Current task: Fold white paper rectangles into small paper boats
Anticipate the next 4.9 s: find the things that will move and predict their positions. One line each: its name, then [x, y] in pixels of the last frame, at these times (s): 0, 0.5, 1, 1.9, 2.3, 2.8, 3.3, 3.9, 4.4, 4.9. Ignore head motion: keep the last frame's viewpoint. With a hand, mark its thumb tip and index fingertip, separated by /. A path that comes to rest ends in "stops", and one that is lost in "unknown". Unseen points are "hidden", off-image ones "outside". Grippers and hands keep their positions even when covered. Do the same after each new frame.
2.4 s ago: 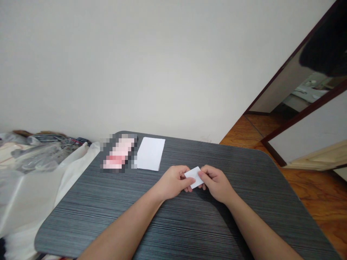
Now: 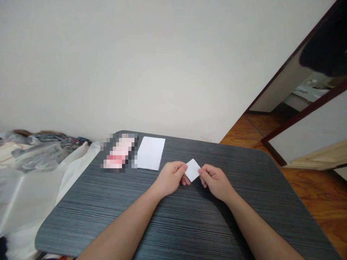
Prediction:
left hand: [189, 166]/[192, 175] [194, 171]/[193, 169] [194, 170]/[194, 173] [191, 167]/[189, 175] [192, 168]/[188, 174] [193, 170]/[191, 176] stops
right hand: [200, 170]/[204, 181] [202, 169]/[204, 181] [201, 171]/[203, 182] [197, 179]/[194, 171] [198, 178]/[195, 177] [199, 174]/[197, 178] [200, 172]/[200, 178] [201, 171]/[202, 178] [201, 171]/[199, 174] [201, 171]/[196, 166]

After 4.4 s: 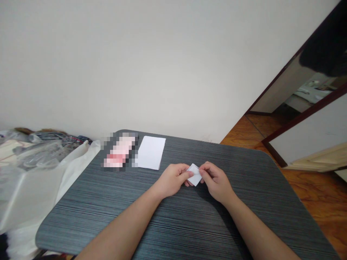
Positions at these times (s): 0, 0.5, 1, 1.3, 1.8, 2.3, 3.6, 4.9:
left hand: [194, 173]/[197, 178] [194, 172]/[196, 180] [193, 170]/[194, 179] [192, 169]/[191, 179] [191, 168]/[190, 178] [191, 168]/[189, 179] [194, 173]/[193, 182] [191, 170]/[190, 181]
right hand: [201, 171]/[199, 175] [202, 171]/[196, 167] [200, 171]/[201, 184] [199, 173]/[201, 184] [199, 172]/[202, 184] [198, 174]/[200, 183] [196, 175]/[200, 183] [199, 172]/[202, 181]

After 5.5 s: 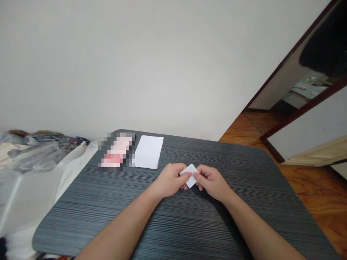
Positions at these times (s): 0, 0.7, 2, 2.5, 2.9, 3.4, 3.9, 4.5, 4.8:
left hand: [192, 174]/[191, 181] [188, 167]/[186, 176] [189, 167]/[189, 176] [190, 166]/[193, 177] [190, 168]/[189, 174] [191, 172]/[189, 179] [191, 173]/[190, 179] [190, 169]/[189, 175] [190, 168]/[191, 176]

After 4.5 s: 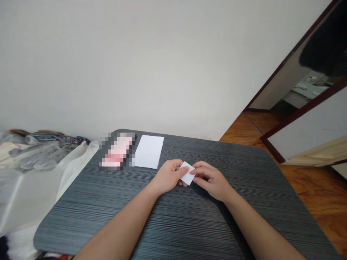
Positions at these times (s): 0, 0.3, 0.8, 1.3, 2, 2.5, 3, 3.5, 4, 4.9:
small folded white paper: [188, 173] [189, 172] [190, 170] [191, 169] [191, 169] [191, 169] [191, 169] [190, 169] [188, 169] [191, 167]
right hand: [196, 179]/[191, 175] [195, 178]/[191, 176] [196, 172]/[194, 174] [195, 171]/[194, 172] [196, 170]/[198, 182] [200, 167]/[198, 179] [197, 170]/[198, 179] [196, 172]/[196, 180] [195, 172]/[197, 182] [198, 169]/[200, 180]

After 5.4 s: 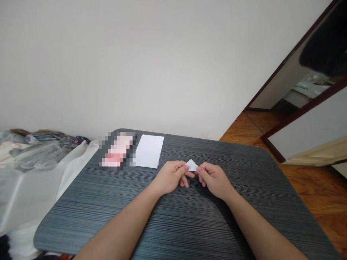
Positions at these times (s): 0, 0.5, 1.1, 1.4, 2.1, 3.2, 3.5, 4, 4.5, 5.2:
small folded white paper: [191, 166] [193, 166] [188, 168] [188, 169] [190, 173] [194, 175] [192, 173] [192, 172] stops
left hand: [190, 166]/[193, 174] [189, 164]/[192, 171] [193, 172]/[191, 179] [192, 171]/[191, 178] [190, 167]/[190, 172] [193, 172]/[193, 173] [196, 179]/[195, 177] [195, 176]/[198, 179] [194, 174]/[198, 178] [192, 170]/[197, 173]
right hand: [198, 169]/[200, 179] [199, 168]/[200, 178] [196, 172]/[197, 180] [197, 172]/[198, 181] [197, 173]/[199, 180] [196, 171]/[195, 172] [195, 171]/[195, 172] [195, 172]/[194, 171] [195, 171]/[194, 170] [196, 170]/[193, 168]

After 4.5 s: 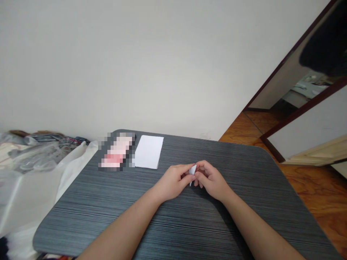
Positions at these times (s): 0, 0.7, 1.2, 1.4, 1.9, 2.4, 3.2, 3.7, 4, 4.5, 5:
left hand: [194, 176]/[199, 180] [193, 172]/[197, 174] [188, 167]/[190, 160] [189, 168]/[189, 159] [192, 172]/[192, 171] [193, 174]/[193, 173] [194, 177]/[193, 183] [195, 179]/[195, 185] [195, 173]/[195, 185] [192, 171]/[193, 183] [192, 171]/[189, 179]
right hand: [196, 173]/[194, 171] [196, 172]/[193, 169] [201, 169]/[192, 165] [201, 170]/[192, 167] [198, 172]/[194, 162] [196, 172]/[198, 180] [195, 172]/[197, 179] [195, 172]/[193, 179] [195, 171]/[194, 179] [197, 170]/[199, 178] [195, 172]/[196, 179]

